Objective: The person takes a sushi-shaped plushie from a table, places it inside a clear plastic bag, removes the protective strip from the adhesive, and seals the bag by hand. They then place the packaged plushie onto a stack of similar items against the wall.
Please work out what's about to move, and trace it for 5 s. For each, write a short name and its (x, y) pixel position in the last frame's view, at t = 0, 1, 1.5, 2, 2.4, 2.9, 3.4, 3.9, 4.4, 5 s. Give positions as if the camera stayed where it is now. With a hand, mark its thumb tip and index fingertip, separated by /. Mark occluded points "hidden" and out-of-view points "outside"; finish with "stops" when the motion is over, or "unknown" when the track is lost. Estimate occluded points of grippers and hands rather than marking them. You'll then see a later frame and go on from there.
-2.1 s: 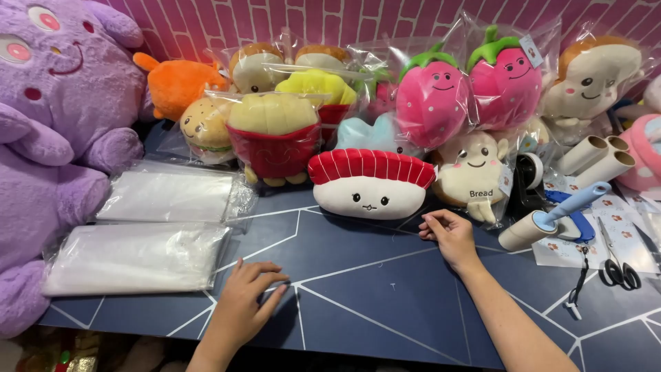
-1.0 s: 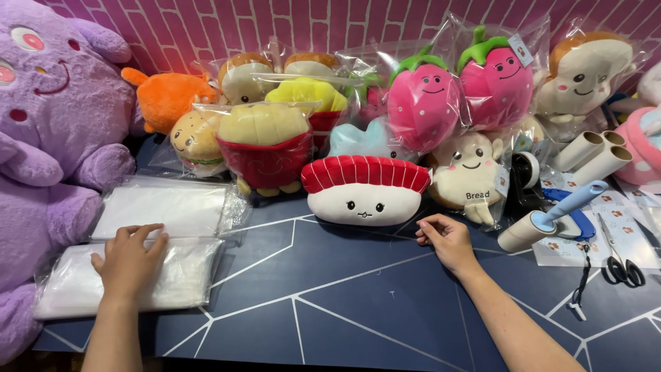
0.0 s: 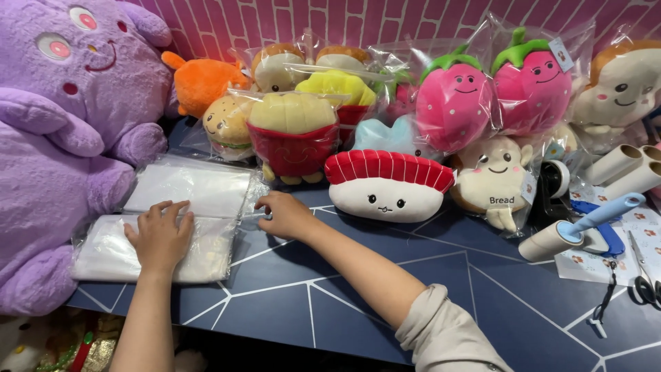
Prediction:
single clear plastic bag: hidden (220, 188) (227, 194) (227, 192) (226, 190) (232, 191) (238, 193) (260, 203) (320, 234) (381, 288)
left hand: (190, 210)/(184, 206) (192, 195)/(193, 189) (221, 215)/(217, 197) (217, 206)/(212, 195) (215, 204)/(210, 192) (233, 211)/(218, 193) (235, 215)/(215, 188) (218, 210)/(219, 191) (222, 211)/(222, 192) (340, 274)/(331, 254)
right hand: (262, 220)/(256, 210) (244, 203)/(246, 202) (244, 207)/(245, 205) (241, 205)/(240, 204) (244, 200)/(244, 198) (262, 210)/(262, 209) (277, 209)/(276, 206) (310, 221)/(310, 220) (384, 248)/(383, 248) (454, 263)/(453, 266)

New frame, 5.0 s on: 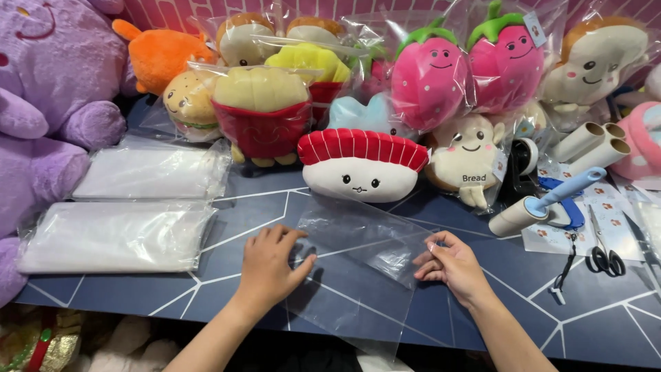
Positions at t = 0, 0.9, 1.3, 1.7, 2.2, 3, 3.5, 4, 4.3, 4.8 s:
red and white sushi plushie: (362, 165) (362, 165) (362, 165) (362, 165) (360, 166) (450, 224) (466, 232) (472, 234) stops
single clear plastic bag: (356, 269) (355, 277) (345, 273) (336, 272) (323, 266) (309, 244) (305, 237) stops
left hand: (313, 257)/(304, 237) (287, 269)/(309, 252) (299, 270)/(302, 251) (281, 270)/(291, 242) (366, 320)/(367, 279) (356, 272)/(360, 247) (380, 269)/(378, 257) (376, 254)/(378, 250) (376, 257)/(371, 255) (373, 254)/(367, 256)
right hand: (427, 241)/(426, 245) (438, 260)/(432, 270) (431, 258)/(434, 274) (445, 222)/(447, 234) (402, 166)/(401, 168) (507, 229)/(498, 209) (521, 245)/(508, 231) (528, 237)/(519, 230) (531, 238)/(524, 228) (529, 245)/(530, 233)

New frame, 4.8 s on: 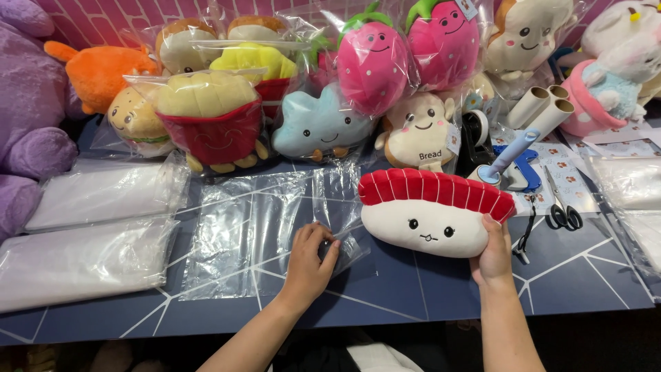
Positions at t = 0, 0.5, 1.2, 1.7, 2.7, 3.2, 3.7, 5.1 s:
red and white sushi plushie: (433, 212) (431, 217) (410, 216) (409, 224) (381, 191) (346, 150) (340, 140) (334, 144)
single clear plastic bag: (272, 234) (271, 235) (276, 238) (300, 265) (338, 272) (333, 239) (330, 197) (329, 149)
left hand: (339, 243)/(333, 246) (331, 241)/(328, 247) (338, 257)/(354, 231) (358, 227)/(336, 169) (350, 211)/(349, 164) (329, 192)/(313, 148) (327, 176)/(292, 108) (290, 118)/(300, 100)
right hand: (485, 212)/(486, 201) (480, 209)/(493, 194) (463, 191)/(464, 177) (455, 195)/(452, 186) (467, 160)/(460, 144) (370, 188)/(371, 162) (374, 171)/(376, 141) (406, 107)/(390, 106)

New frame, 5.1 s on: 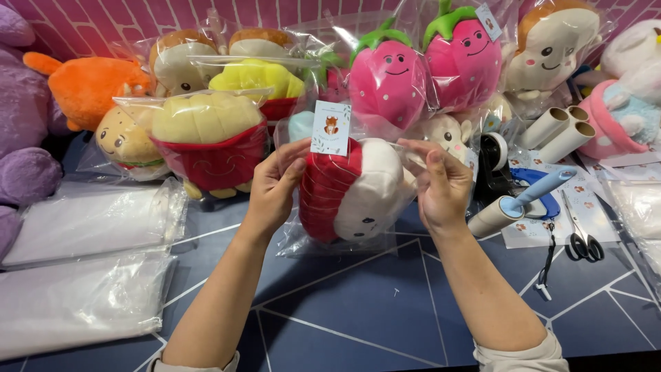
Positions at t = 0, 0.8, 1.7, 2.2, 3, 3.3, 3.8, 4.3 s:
red and white sushi plushie: (354, 190) (353, 208) (333, 218) (334, 216) (333, 217) (330, 214) (319, 212) (347, 202)
single clear plastic bag: (346, 191) (356, 196) (343, 200) (343, 201) (343, 201) (342, 197) (324, 192) (345, 189)
left hand: (303, 159)/(313, 137) (272, 152)/(312, 131) (262, 151)/(302, 143) (263, 150)/(302, 140) (228, 139)/(273, 125) (232, 140)/(277, 126) (212, 132)/(260, 111) (258, 134)/(265, 132)
right hand: (433, 147)/(413, 143) (485, 148)/(458, 146) (439, 127)/(408, 136) (379, 214)/(395, 198) (454, 159)/(464, 134) (492, 143)/(488, 120) (412, 180)/(408, 154) (462, 138)/(455, 140)

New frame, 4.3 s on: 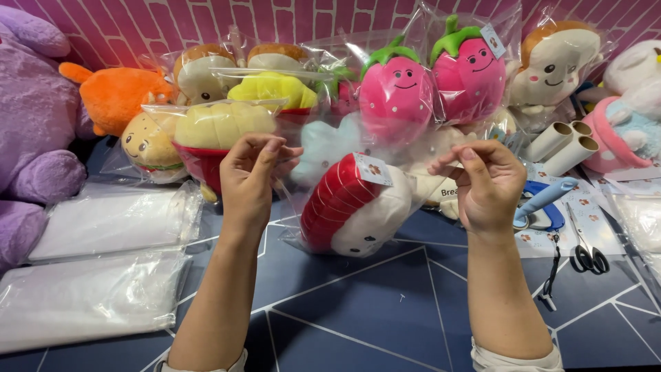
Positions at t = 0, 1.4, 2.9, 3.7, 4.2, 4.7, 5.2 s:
red and white sushi plushie: (356, 206) (355, 227) (360, 210) (361, 208) (356, 195) (358, 198) (358, 204)
single clear plastic bag: (354, 193) (358, 232) (352, 195) (358, 193) (356, 181) (359, 192) (359, 195)
left hand: (276, 140)/(282, 139) (258, 256)/(274, 245) (296, 150)/(280, 112) (289, 144)/(293, 137) (270, 133)/(281, 128) (271, 137)/(272, 136) (298, 167)/(296, 130)
right hand: (465, 148)/(459, 150) (458, 245)/(451, 248) (421, 162)/(413, 159) (456, 149)/(450, 146) (460, 150)/(456, 144) (466, 146)/(467, 145) (463, 155)/(463, 142)

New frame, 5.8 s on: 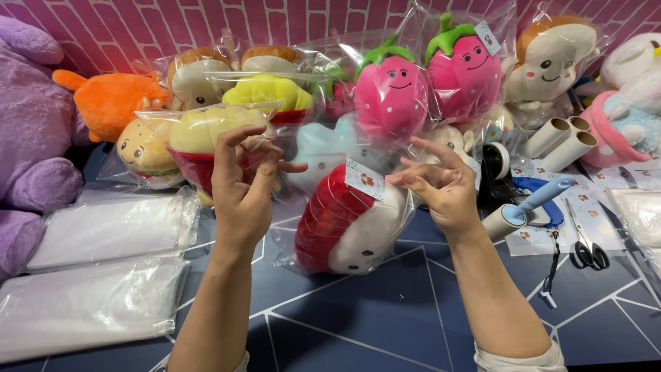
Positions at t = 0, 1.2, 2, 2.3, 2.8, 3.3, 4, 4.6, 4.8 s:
red and white sushi plushie: (351, 218) (346, 200) (344, 219) (342, 221) (344, 220) (354, 215) stops
single clear plastic bag: (347, 207) (347, 193) (342, 208) (342, 209) (342, 211) (350, 207) stops
left hand: (270, 153)/(264, 128) (256, 153)/(270, 138) (252, 160)/(262, 154) (241, 170)/(255, 154) (239, 169)/(245, 172) (245, 160)/(248, 162) (253, 164)/(262, 153) (245, 163)/(252, 152) (245, 157)/(242, 155)
right hand: (401, 177)/(412, 139) (455, 165)/(451, 156) (455, 162)/(452, 152) (438, 181)/(444, 157) (449, 164)/(450, 152) (461, 161)/(465, 149) (465, 164)/(463, 153) (457, 156)/(456, 146) (461, 156)/(464, 155)

